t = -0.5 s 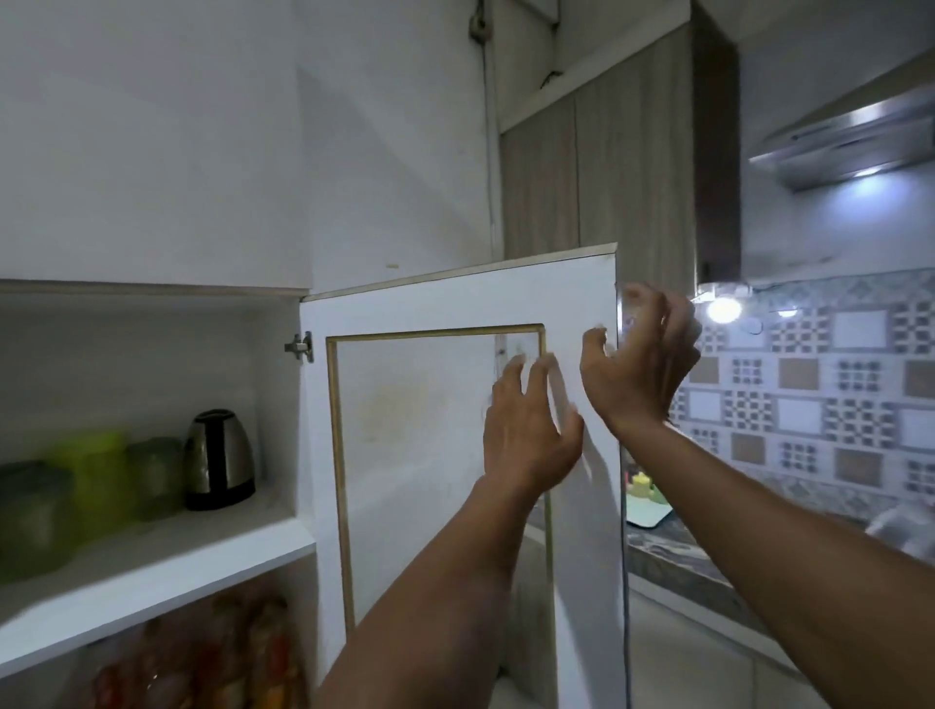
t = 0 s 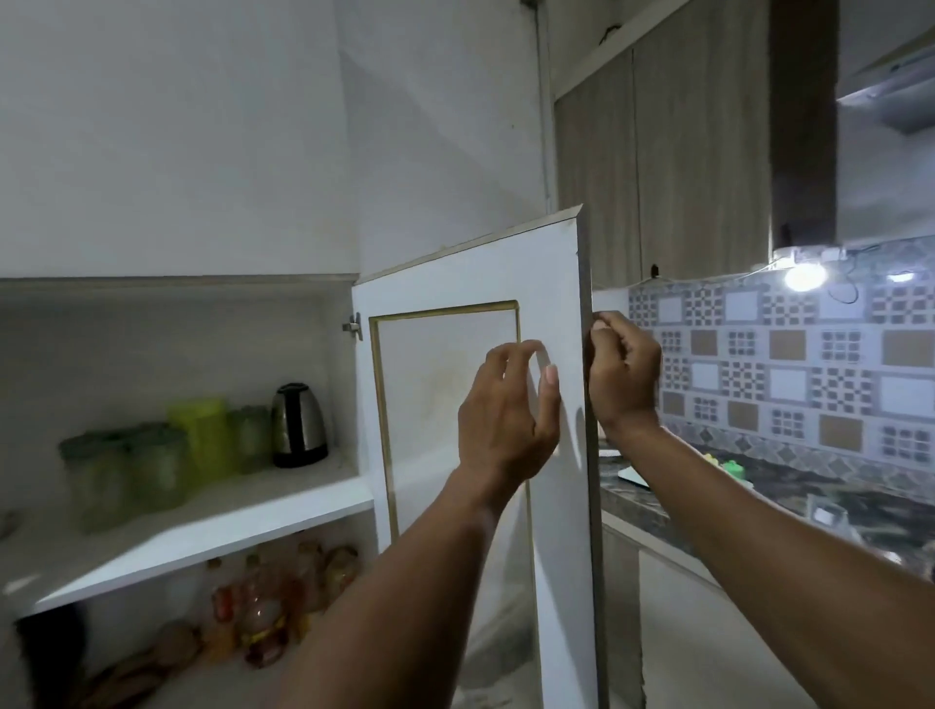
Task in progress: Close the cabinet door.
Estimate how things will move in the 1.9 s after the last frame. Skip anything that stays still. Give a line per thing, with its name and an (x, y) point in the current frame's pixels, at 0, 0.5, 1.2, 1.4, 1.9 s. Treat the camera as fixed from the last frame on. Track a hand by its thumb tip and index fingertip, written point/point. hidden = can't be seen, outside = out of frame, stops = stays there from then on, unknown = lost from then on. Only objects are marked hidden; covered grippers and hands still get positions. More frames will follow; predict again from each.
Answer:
wood-framed glass cabinet door: (467, 504) (339, 519) (152, 522) (148, 503) (165, 482)
left hand: (555, 365)/(539, 342) (325, 392)/(311, 357) outside outside (8, 457)/outside
right hand: (602, 326)/(578, 343) (349, 363)/(340, 324) outside outside (16, 465)/(10, 404)

